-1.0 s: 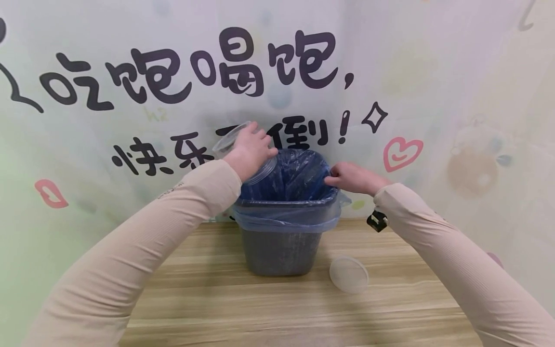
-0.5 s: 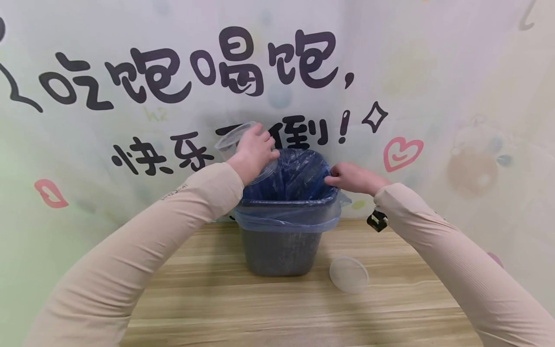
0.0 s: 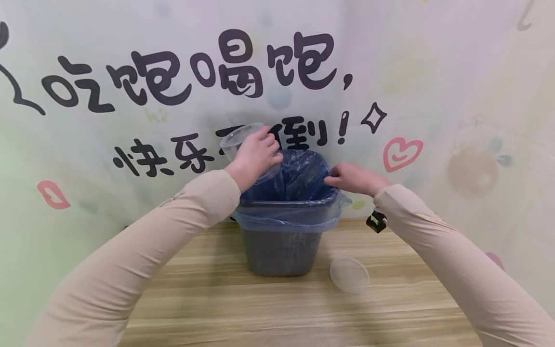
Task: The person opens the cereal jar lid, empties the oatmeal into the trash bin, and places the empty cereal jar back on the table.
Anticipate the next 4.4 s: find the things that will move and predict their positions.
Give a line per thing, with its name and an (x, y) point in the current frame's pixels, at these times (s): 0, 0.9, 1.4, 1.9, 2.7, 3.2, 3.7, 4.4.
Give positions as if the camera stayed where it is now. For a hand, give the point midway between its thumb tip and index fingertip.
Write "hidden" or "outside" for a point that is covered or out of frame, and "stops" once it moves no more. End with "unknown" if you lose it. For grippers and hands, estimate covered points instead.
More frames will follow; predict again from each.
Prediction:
clear plastic cereal jar: (251, 153) (253, 148) (252, 150) (260, 169) (253, 156) (255, 164) (245, 153) (221, 148)
left hand: (266, 161) (268, 149) (266, 152) (274, 169) (266, 154) (265, 162) (253, 151) (222, 150)

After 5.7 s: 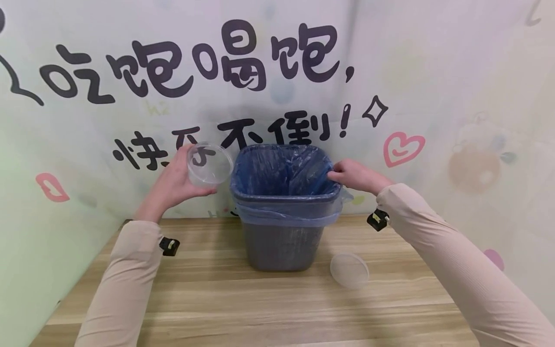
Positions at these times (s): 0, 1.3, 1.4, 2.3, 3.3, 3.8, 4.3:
clear plastic cereal jar: (208, 168) (215, 231) (215, 235) (212, 255) (216, 260) stops
left hand: (205, 170) (212, 228) (212, 233) (208, 251) (201, 259) (191, 258) (190, 255)

